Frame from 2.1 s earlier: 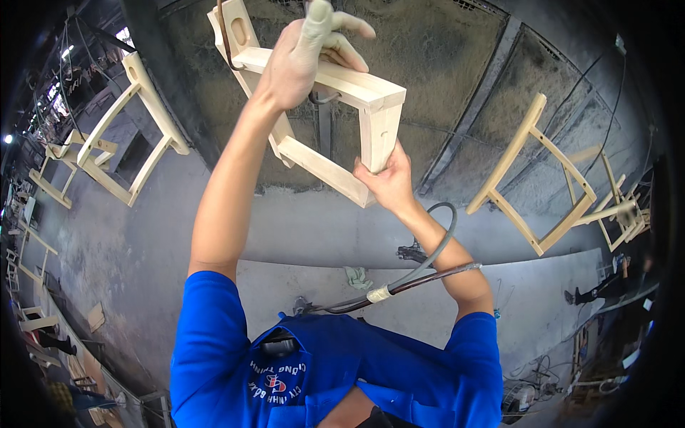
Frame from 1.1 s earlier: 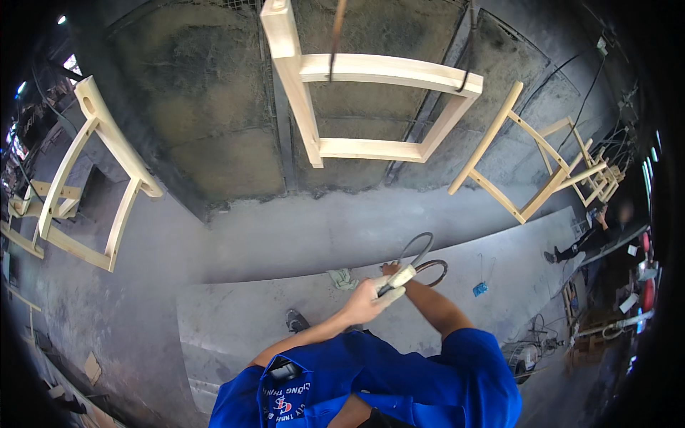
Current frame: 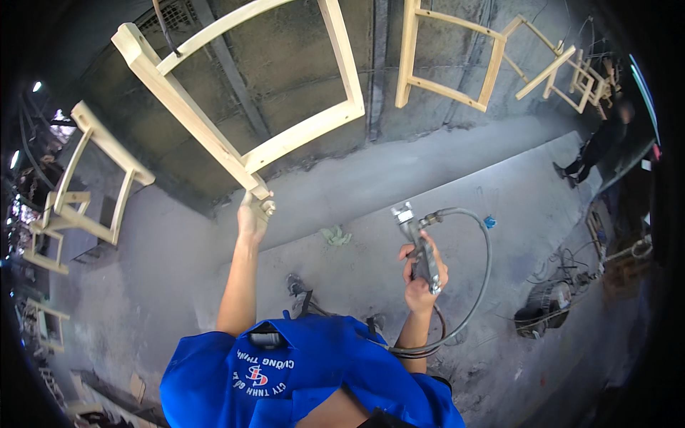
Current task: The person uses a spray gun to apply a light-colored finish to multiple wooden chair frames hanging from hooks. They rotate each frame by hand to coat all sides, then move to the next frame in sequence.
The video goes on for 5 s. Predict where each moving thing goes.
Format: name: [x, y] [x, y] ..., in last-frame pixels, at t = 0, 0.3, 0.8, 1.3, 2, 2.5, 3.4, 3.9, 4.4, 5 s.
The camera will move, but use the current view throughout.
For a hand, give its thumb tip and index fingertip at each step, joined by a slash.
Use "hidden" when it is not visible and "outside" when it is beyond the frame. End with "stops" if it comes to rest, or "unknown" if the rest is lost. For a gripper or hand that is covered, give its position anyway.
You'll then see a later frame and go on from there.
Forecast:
metal spray gun with hose: [420, 248] [485, 294] [473, 330] [459, 160] [487, 36] [353, 166] [472, 190] [417, 218] [392, 185] [473, 187]
light wooden chair frame: [252, 96] [289, 110] [287, 108] [238, 94] [239, 74] [258, 51] [283, 39] [252, 56] [225, 57] [294, 73]
left hand: [248, 188]/[262, 184] [279, 233]/[290, 220] [286, 237]/[297, 225] [240, 191]/[242, 179] [223, 152]/[222, 144] [119, 59]/[128, 35] outside outside outside [179, 44]/[184, 28]
right hand: [419, 279]/[417, 231] [481, 327]/[457, 264] [479, 340]/[456, 305] [489, 175]/[459, 181] [500, 32]/[455, 42] [369, 187]/[364, 176] [481, 225]/[468, 181] [424, 233]/[408, 217] [398, 206]/[394, 189] [459, 202]/[471, 179]

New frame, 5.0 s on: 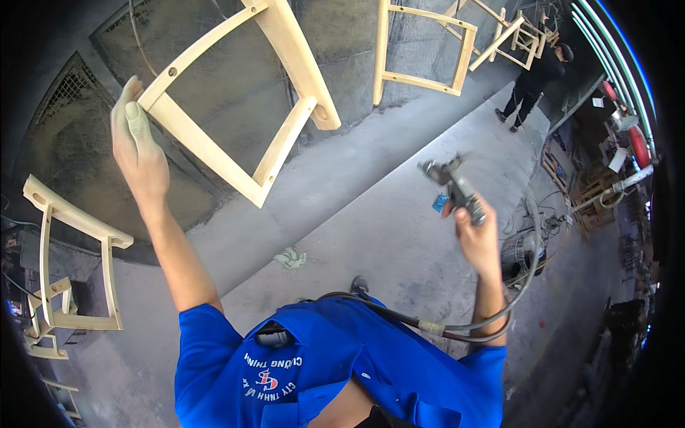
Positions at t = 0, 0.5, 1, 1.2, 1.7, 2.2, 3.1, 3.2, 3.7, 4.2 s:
metal spray gun with hose: [454, 187] [465, 48] outside [498, 83] [437, 216] [307, 248] [315, 335] [324, 320] [370, 345] [250, 351]
light wooden chair frame: [246, 102] [242, 91] [238, 70] [254, 70] [284, 39] [296, 43] stops
light wooden chair frame: [77, 251] [77, 251] [77, 251] [77, 251] [77, 251] [77, 251] [105, 286] [111, 294] [129, 297] [106, 264]
left hand: [131, 100]/[131, 77] [100, 117]/[119, 74] [145, 112]/[164, 72] [201, 88]/[208, 52] [237, 106]/[239, 92] [121, 330]/[118, 336] [130, 340]/[133, 334] [134, 358]/[138, 347] [139, 370]/[147, 348] [128, 324]/[128, 313]
right hand: [447, 205]/[449, 180] [454, 83]/[483, 106] unknown

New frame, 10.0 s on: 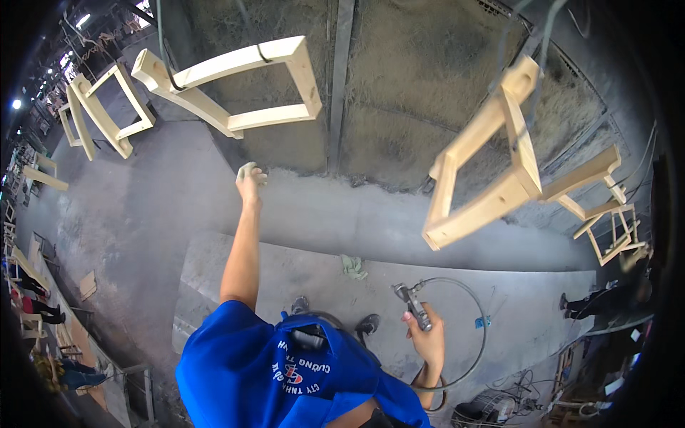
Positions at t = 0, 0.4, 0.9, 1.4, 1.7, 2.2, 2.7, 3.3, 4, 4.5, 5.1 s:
metal spray gun with hose: [413, 305] [384, 321] [401, 345] [407, 349] [412, 369] [415, 388] [415, 399] outside [160, 4] [432, 234] [305, 214]
light wooden chair frame: [236, 91] [254, 89] [235, 158] [279, 127] [274, 127] [263, 176] [250, 162] [236, 86] [245, 67] [269, 59] [240, 82]
left hand: [250, 150]/[257, 154] [222, 119]/[235, 118] [234, 240]/[234, 236] [208, 142]/[221, 147] [223, 176]/[229, 179] [179, 228]/[193, 236] [194, 210]/[200, 219] [229, 159]/[221, 157] [237, 142]/[230, 135] [285, 125]/[279, 121] [115, 62]/[148, 36]
right hand: [409, 310]/[414, 313] [376, 327]/[379, 335] [395, 350]/[394, 357] [404, 356]/[412, 337] [411, 392]/[415, 347] [415, 407]/[412, 370] [394, 416]/[419, 385] outside [139, 6]/[181, 8] [404, 280]/[438, 203] [305, 233]/[306, 215]

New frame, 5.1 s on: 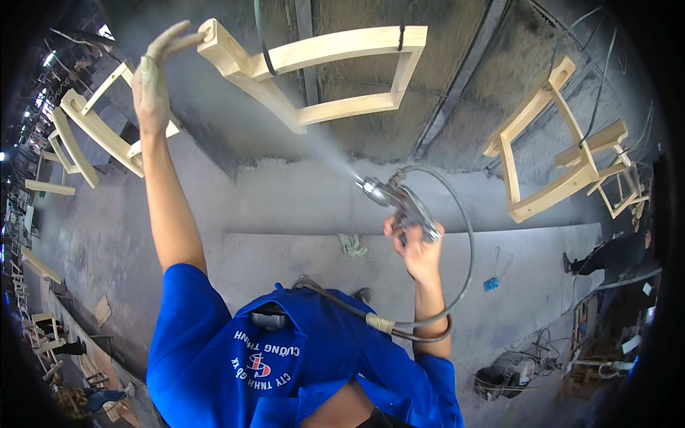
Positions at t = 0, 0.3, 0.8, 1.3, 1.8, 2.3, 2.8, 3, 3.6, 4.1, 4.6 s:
metal spray gun with hose: [400, 204] [393, 208] [544, 180] [407, 231] [382, 305] [390, 323] [415, 314] [408, 314] [298, 319] [210, 296] [219, 284]
light wooden chair frame: [316, 77] [315, 90] [311, 70] [317, 67] [340, 68] [286, 58] [264, 84] [343, 68] stops
light wooden chair frame: [112, 120] [112, 120] [112, 120] [112, 120] [112, 120] [112, 120] [112, 120] [112, 120] [133, 107] [150, 90] [125, 141]
left hand: [149, 55]/[187, 26] [140, 66]/[185, 25] [187, 46]/[220, 17] [248, 8]/outside outside outside outside outside [136, 183]/[142, 177] [137, 173]/[156, 166] [157, 252]/[149, 224]
right hand: [412, 222]/[394, 205] [394, 213]/[392, 218] [531, 219]/[526, 172] [393, 259]/[410, 207] [371, 328]/[384, 284] [382, 341]/[396, 302] [400, 335]/[418, 296] [396, 338]/[408, 303] [277, 363]/[312, 305] [207, 318]/[218, 303] [216, 309]/[235, 293]

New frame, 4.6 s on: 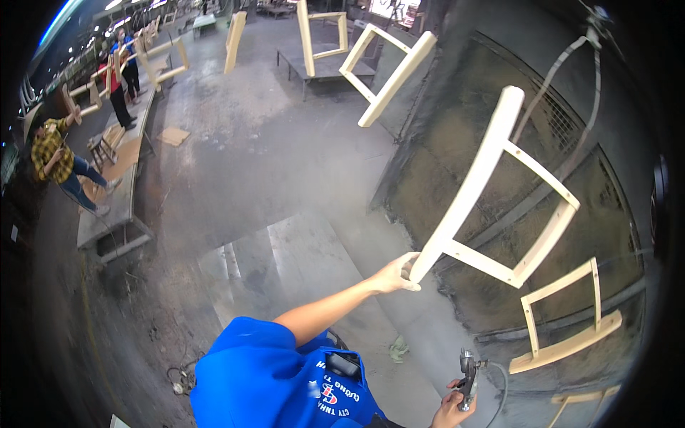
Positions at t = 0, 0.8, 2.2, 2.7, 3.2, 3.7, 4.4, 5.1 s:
metal spray gun with hose: [467, 377] outside [482, 325] [602, 350] [653, 210] [592, 334] [531, 403] hidden
light wooden chair frame: [495, 203] [502, 251] [522, 192] [547, 217] [550, 214] [549, 201] [550, 187] [500, 187]
left hand: [419, 291]/[419, 254] [420, 325]/[420, 312] [476, 121]/[483, 114] [556, 142]/[559, 141] [555, 143]/[560, 137] [562, 145]/[568, 144] [604, 191]/[606, 186] [438, 186]/[437, 185]
right hand: [455, 391]/[460, 386] outside [468, 329]/[481, 325] [589, 364]/[603, 349] [646, 188]/[645, 210] [586, 337]/[588, 331] [518, 423]/[525, 395] unknown

